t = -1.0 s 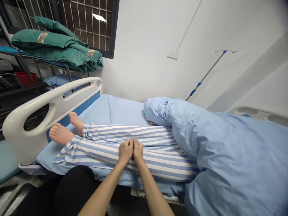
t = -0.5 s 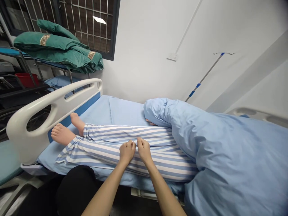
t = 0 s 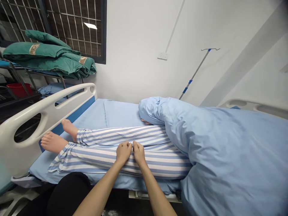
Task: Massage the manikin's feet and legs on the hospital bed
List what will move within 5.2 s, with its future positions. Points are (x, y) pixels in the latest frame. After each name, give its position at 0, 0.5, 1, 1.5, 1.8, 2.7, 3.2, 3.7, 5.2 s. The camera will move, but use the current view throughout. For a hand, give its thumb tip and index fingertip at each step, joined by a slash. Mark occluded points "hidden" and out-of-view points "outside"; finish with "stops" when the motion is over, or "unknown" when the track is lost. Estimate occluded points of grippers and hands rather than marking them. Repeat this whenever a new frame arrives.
left hand: (130, 143)/(130, 148) (133, 143)/(135, 149) (136, 146)/(136, 150) (140, 142)/(139, 148) (142, 144)/(142, 151) (145, 148)/(146, 153) (151, 145)/(152, 151) (152, 146)/(152, 151) (161, 149)/(161, 153)
right hand: (134, 141)/(135, 149) (137, 141)/(136, 148) (140, 144)/(140, 152) (143, 142)/(142, 150) (145, 142)/(144, 150) (150, 145)/(150, 153) (155, 145)/(154, 152) (155, 145)/(155, 152) (166, 145)/(167, 153)

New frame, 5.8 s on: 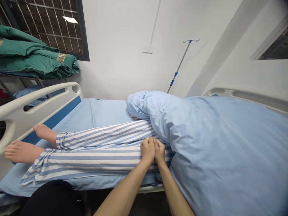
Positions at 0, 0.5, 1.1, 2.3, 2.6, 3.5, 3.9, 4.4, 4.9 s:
left hand: (150, 138)/(153, 145) (150, 143)/(152, 147) (146, 148)/(148, 152) (65, 145)/(68, 149) (64, 146)/(68, 148) (63, 139)/(65, 145) (66, 141)/(71, 145) (72, 144)/(76, 146) (71, 142)/(73, 146)
right hand: (153, 139)/(152, 145) (151, 140)/(153, 148) (155, 139)/(157, 146) (113, 143)/(116, 149) (57, 148)/(63, 155) (66, 139)/(64, 147) (67, 139)/(65, 146) (69, 140)/(68, 148) (73, 139)/(71, 147)

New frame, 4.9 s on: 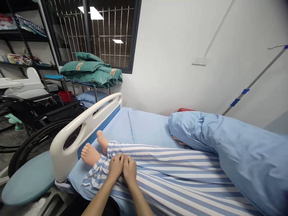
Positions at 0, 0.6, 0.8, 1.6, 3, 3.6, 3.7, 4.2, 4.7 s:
left hand: (123, 155)/(124, 159) (128, 156)/(129, 163) (128, 157)/(130, 163) (132, 157)/(132, 164) (138, 162)/(138, 167) (146, 166)/(147, 172) (145, 166)/(147, 172) (147, 168)/(147, 173) (149, 167)/(149, 174)
right hand: (127, 154)/(123, 162) (131, 154)/(128, 162) (131, 154)/(129, 163) (135, 157)/(133, 166) (145, 165)/(141, 172) (151, 163)/(150, 171) (150, 163)/(150, 171) (151, 167)/(151, 176) (156, 168)/(155, 178)

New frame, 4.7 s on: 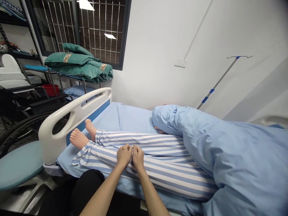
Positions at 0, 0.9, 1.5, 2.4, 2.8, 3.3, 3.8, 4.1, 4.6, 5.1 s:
left hand: (129, 146)/(130, 151) (136, 147)/(137, 151) (139, 148)/(140, 153) (145, 151)/(145, 153) (146, 152)/(146, 155) (155, 150)/(154, 156) (155, 153)/(155, 159) (156, 153)/(154, 159) (156, 152)/(154, 158) (164, 156)/(165, 160)
right hand: (134, 145)/(134, 153) (139, 145)/(138, 152) (145, 146)/(145, 154) (152, 147)/(153, 155) (156, 152)/(156, 160) (159, 152)/(158, 159) (161, 151)/(161, 159) (165, 154)/(166, 163) (166, 154)/(165, 162) (171, 154)/(168, 161)

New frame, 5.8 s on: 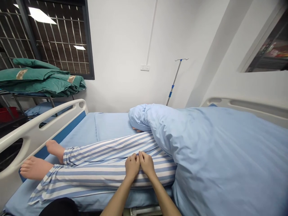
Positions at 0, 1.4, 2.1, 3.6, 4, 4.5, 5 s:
left hand: (136, 157)/(138, 161) (145, 156)/(146, 161) (151, 153)/(153, 158) (154, 156)/(156, 160) (152, 158)/(154, 162) (138, 162)/(140, 166) (95, 171)/(97, 176)
right hand: (140, 153)/(140, 160) (148, 152)/(149, 160) (154, 150)/(153, 158) (156, 151)/(158, 159) (158, 149)/(160, 157) (160, 153)/(161, 159) (156, 155)/(158, 161)

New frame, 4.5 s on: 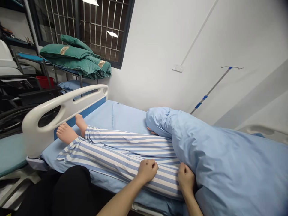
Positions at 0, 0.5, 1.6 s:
left hand: (154, 162)/(154, 167) (112, 155)/(113, 160) (106, 182)/(108, 187)
right hand: (181, 163)/(180, 170) (174, 163)/(173, 170) (173, 163)/(172, 170)

